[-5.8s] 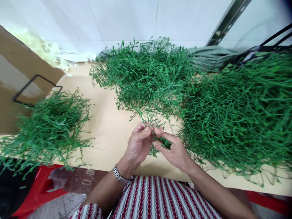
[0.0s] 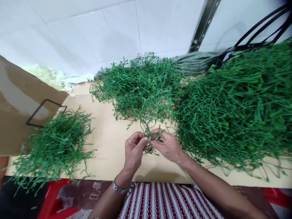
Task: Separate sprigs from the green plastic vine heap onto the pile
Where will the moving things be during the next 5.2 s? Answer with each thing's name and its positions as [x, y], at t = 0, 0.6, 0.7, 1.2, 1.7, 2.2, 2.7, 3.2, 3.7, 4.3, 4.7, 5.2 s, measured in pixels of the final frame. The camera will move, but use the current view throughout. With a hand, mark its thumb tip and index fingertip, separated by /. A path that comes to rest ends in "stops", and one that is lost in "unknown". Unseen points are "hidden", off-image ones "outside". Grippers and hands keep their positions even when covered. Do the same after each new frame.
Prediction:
branching green plastic vine sprig: [150, 139] [149, 131] [148, 134] [143, 145] [145, 160] [147, 156] [147, 158] [146, 156] [145, 154] [148, 157] [151, 158] [154, 159]
left hand: [147, 137]/[145, 141] [142, 137]/[144, 136] [140, 135]/[141, 132] [139, 138]/[140, 138] [141, 141]/[141, 143] [141, 140]/[143, 140] [143, 142]/[147, 145] [145, 144]/[144, 147] [143, 143]/[141, 152] [145, 145]/[144, 153] [148, 144]/[148, 153] [149, 144]/[150, 150]
right hand: [151, 141]/[149, 136] [156, 136]/[152, 136] [154, 136]/[150, 135] [145, 144]/[145, 143] [147, 150]/[149, 145] [148, 142]/[145, 141] [148, 145]/[138, 140] [154, 137]/[151, 139] [154, 139]/[148, 131] [148, 147]/[144, 144] [151, 143]/[143, 142] [158, 143]/[150, 142]

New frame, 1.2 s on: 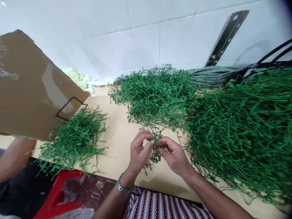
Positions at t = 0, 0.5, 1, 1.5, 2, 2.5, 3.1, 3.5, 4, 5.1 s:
branching green plastic vine sprig: [154, 149] [156, 164] [158, 161] [158, 162] [156, 160] [155, 158] [158, 162] [161, 163] [164, 166] [154, 163]
left hand: [153, 141]/[153, 141] [154, 145]/[154, 146] [154, 143]/[155, 143] [155, 146]/[159, 149] [157, 148]/[155, 151] [154, 147]/[151, 156] [157, 149]/[155, 157] [159, 149]/[159, 158] [160, 149]/[160, 156] [150, 153]/[148, 161]
right hand: [157, 148]/[157, 147] [160, 154]/[161, 150] [160, 147]/[157, 145] [161, 150]/[152, 143] [166, 142]/[163, 144] [167, 144]/[161, 136] [160, 151]/[155, 148] [163, 149]/[155, 146] [169, 149]/[160, 148] [190, 154]/[191, 161]

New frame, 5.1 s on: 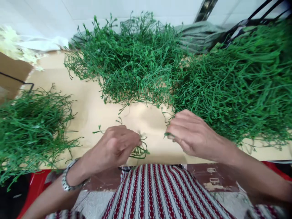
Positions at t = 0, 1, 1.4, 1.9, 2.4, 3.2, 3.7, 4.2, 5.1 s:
branching green plastic vine sprig: [138, 147] [148, 143] [148, 146] [151, 148] [146, 145] [132, 153] [144, 146] [145, 124] [140, 129]
handful of small green plastic buds: hidden hidden [152, 127] [153, 128] [154, 129] [152, 122] [151, 118] [152, 110] [157, 121]
left hand: [132, 140]/[130, 148] [143, 128]/[145, 128] [144, 127]/[146, 131] [146, 125]/[148, 126] [140, 128]/[148, 127] [138, 129]/[145, 131] [143, 122]/[147, 115] [132, 116]/[142, 103] [143, 117]/[139, 110]
right hand: [176, 132]/[177, 139] [151, 123]/[146, 128] [145, 130]/[140, 123] [149, 127]/[144, 126] [148, 129]/[148, 132] [155, 123]/[154, 130] [145, 119]/[146, 125] [146, 112]/[146, 113] [148, 121]/[143, 119]

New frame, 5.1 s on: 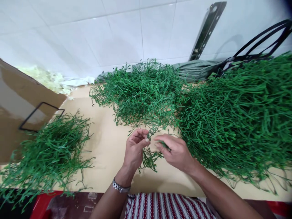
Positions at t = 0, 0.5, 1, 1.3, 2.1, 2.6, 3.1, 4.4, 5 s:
branching green plastic vine sprig: [149, 152] [149, 154] [152, 155] [153, 157] [149, 162] [151, 160] [150, 158] [155, 149] [152, 145]
handful of small green plastic buds: [164, 145] [163, 143] [168, 142] [166, 142] [161, 151] [162, 148] [163, 145] [168, 151] [160, 152]
left hand: [151, 140]/[147, 133] [152, 141]/[147, 133] [150, 137]/[146, 130] [156, 140]/[155, 133] [150, 140]/[148, 134] [152, 145]/[150, 139] [154, 142]/[152, 133] [153, 150]/[158, 143] [152, 146]/[150, 148]
right hand: [156, 144]/[151, 142] [155, 144]/[156, 145] [158, 143]/[158, 144] [158, 143]/[158, 143] [156, 151]/[155, 151] [165, 145]/[159, 149] [155, 145]/[153, 145] [160, 152]/[156, 152] [158, 149]/[156, 148]

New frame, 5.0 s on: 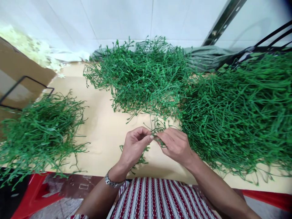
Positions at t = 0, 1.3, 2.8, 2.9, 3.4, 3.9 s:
branching green plastic vine sprig: [153, 135] [156, 138] [150, 135] [152, 136] [154, 128] [150, 143]
handful of small green plastic buds: [161, 142] [189, 141] [171, 143] [165, 139] [180, 134] [170, 130]
left hand: [153, 136]/[151, 138] [151, 140]/[152, 144] [148, 141]/[151, 141] [149, 141]/[153, 139] [152, 128]/[152, 131] [163, 125]/[156, 121]
right hand: [159, 140]/[157, 139] [184, 140]/[174, 139] [166, 141]/[159, 134] [163, 138]/[157, 133] [175, 132]/[168, 125] [166, 126]/[163, 124]

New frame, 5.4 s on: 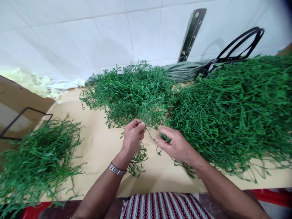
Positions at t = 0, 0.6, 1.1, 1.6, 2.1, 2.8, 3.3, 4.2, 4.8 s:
branching green plastic vine sprig: [139, 152] [145, 156] [150, 154] [144, 153] [148, 154] [151, 156] [147, 157] [149, 155] [145, 157]
handful of small green plastic buds: [165, 137] [163, 136] [165, 134] [185, 131] [176, 144] [166, 155] [177, 143] [167, 149] [180, 142]
left hand: [145, 124]/[140, 124] [155, 130]/[150, 130] [159, 129]/[154, 128] [154, 126]/[150, 126] [157, 143]/[155, 144] [162, 152]/[156, 156] [156, 150]/[152, 155] [156, 145]/[155, 148] [152, 153]/[155, 149]
right hand: [157, 143]/[157, 146] [153, 136]/[155, 134] [155, 133]/[157, 136] [172, 132]/[170, 138] [167, 141]/[160, 137] [172, 150]/[162, 152] [169, 143]/[169, 147] [159, 148]/[158, 149] [173, 141]/[171, 144]

